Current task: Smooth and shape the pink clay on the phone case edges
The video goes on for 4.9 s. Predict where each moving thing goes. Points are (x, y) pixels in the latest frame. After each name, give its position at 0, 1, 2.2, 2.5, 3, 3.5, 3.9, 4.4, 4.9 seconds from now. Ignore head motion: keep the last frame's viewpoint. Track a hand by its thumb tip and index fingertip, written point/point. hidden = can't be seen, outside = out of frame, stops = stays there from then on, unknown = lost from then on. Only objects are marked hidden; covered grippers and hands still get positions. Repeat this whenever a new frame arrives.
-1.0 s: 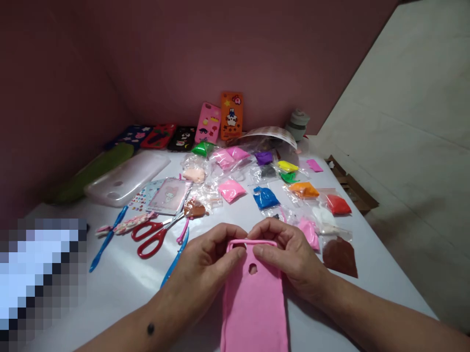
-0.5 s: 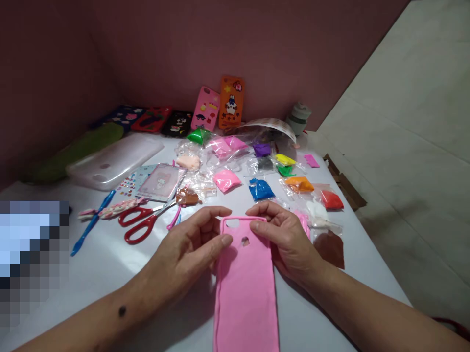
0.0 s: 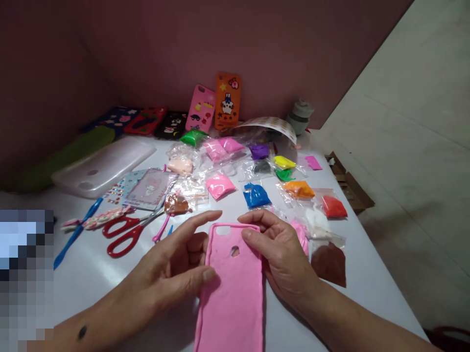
pink clay-covered phone case: (232, 289) (232, 326) (220, 324) (211, 321) (212, 330) (211, 332) (211, 328) (206, 323) (205, 326)
left hand: (220, 263)/(219, 212) (210, 250)/(217, 219) (210, 242)/(213, 215) (205, 236)/(209, 210) (218, 262)/(218, 220) (226, 271)/(223, 224) (225, 270)/(225, 225) (219, 267)/(224, 231) (221, 270)/(218, 221)
right hand: (242, 232)/(243, 224) (233, 269)/(235, 228) (232, 271)/(232, 230) (229, 273)/(219, 252) (224, 278)/(212, 261) (237, 269)/(213, 253) (237, 272)/(212, 253) (217, 298)/(204, 257) (216, 305)/(203, 272)

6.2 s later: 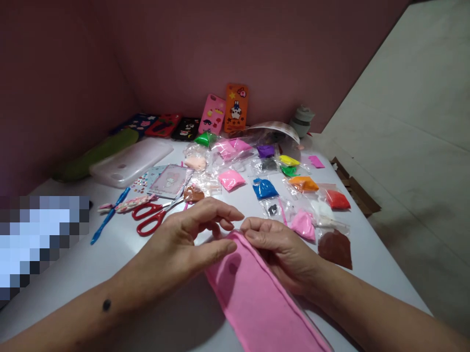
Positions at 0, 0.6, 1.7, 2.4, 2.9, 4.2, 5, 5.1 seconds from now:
pink clay-covered phone case: (257, 298) (269, 300) (274, 306) (275, 307) (264, 288) (241, 274) (247, 290) (247, 291)
left hand: (235, 240)/(242, 222) (234, 242)/(250, 245) (244, 250)/(264, 260) (256, 254)/(267, 265) (250, 239)/(240, 207) (236, 229)/(230, 199) (247, 249)/(241, 215) (247, 251)/(242, 216)
right hand: (244, 238)/(249, 239) (244, 245)/(244, 240) (245, 255)/(238, 238) (246, 259)/(239, 241) (249, 224)/(255, 227) (241, 234)/(251, 241) (238, 229)/(246, 245) (239, 228)/(250, 247)

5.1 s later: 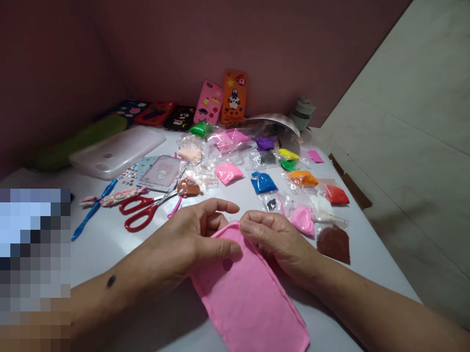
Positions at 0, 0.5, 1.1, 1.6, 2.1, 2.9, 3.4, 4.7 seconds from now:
pink clay-covered phone case: (246, 290) (249, 297) (247, 288) (245, 284) (245, 286) (235, 277) (225, 262) (239, 214)
left hand: (246, 248)/(240, 210) (251, 253)/(242, 215) (248, 243)/(239, 207) (242, 224)/(241, 205) (243, 224)/(243, 225) (227, 216)/(226, 209) (219, 212)/(217, 188) unknown
right hand: (237, 223)/(249, 243) (237, 223)/(248, 244) (240, 223)/(257, 243) (240, 226)/(252, 242) (239, 229)/(255, 247) (241, 240)/(248, 247) (246, 235)/(262, 243) (264, 206)/(271, 217)

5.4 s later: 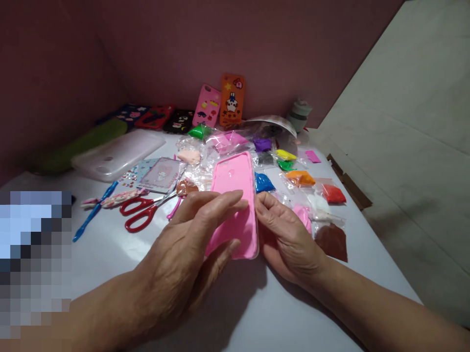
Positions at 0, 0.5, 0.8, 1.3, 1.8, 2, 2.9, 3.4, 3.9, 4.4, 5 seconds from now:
pink clay-covered phone case: (234, 205) (233, 203) (233, 205) (232, 216) (233, 224) (232, 225) (231, 222) (231, 227) stops
left hand: (225, 241)/(245, 195) (228, 240)/(254, 201) (221, 244)/(255, 208) (219, 260)/(263, 231) (211, 244)/(259, 227) (217, 245)/(264, 226) (215, 258)/(261, 229) (219, 231)/(244, 205) (219, 233)/(252, 211) (218, 241)/(250, 211) (217, 248)/(255, 225)
right hand: (254, 204)/(258, 210) (252, 206)/(259, 213) (253, 209)/(257, 214) (250, 213)/(255, 221) (251, 215)/(253, 226) (248, 217)/(252, 224) (245, 220)/(252, 226) (250, 214)/(253, 223) (248, 218)/(243, 221) (249, 220)/(250, 225) (250, 218)/(255, 227)

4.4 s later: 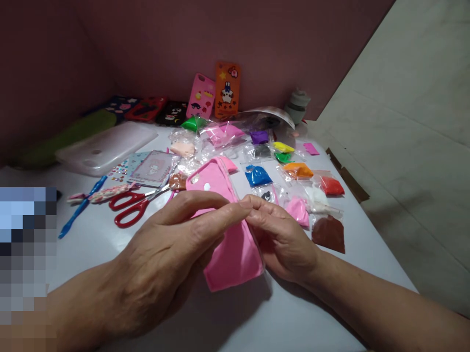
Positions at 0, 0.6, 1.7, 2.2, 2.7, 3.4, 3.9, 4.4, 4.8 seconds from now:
pink clay-covered phone case: (224, 224) (224, 223) (227, 232) (231, 236) (234, 245) stops
left hand: (208, 235)/(242, 202) (207, 242)/(248, 217) (207, 219)/(235, 196) (212, 236)/(248, 213) (206, 234)/(248, 212) (207, 237)/(247, 214) (204, 243)/(248, 218) (206, 242)/(255, 219) (205, 242)/(253, 221)
right hand: (242, 212)/(243, 218) (243, 210)/(249, 219) (247, 212)/(248, 219) (247, 202)/(258, 214) (242, 209)/(251, 219) (241, 211)/(248, 221) (241, 212)/(246, 220) (240, 215)/(244, 222) (240, 212)/(245, 221)

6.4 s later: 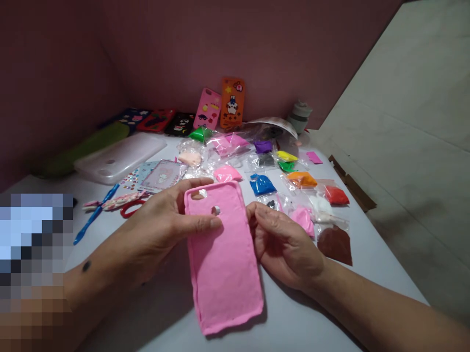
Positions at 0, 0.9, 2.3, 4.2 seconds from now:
pink clay-covered phone case: (222, 254) (232, 281) (257, 286) (297, 340)
left hand: (226, 216)/(223, 183) (241, 241)/(230, 199) (159, 202)/(161, 206) (210, 207)/(216, 221)
right hand: (254, 210)/(252, 221) (247, 228)/(245, 203) (247, 216)/(257, 230) (234, 322)/(245, 320)

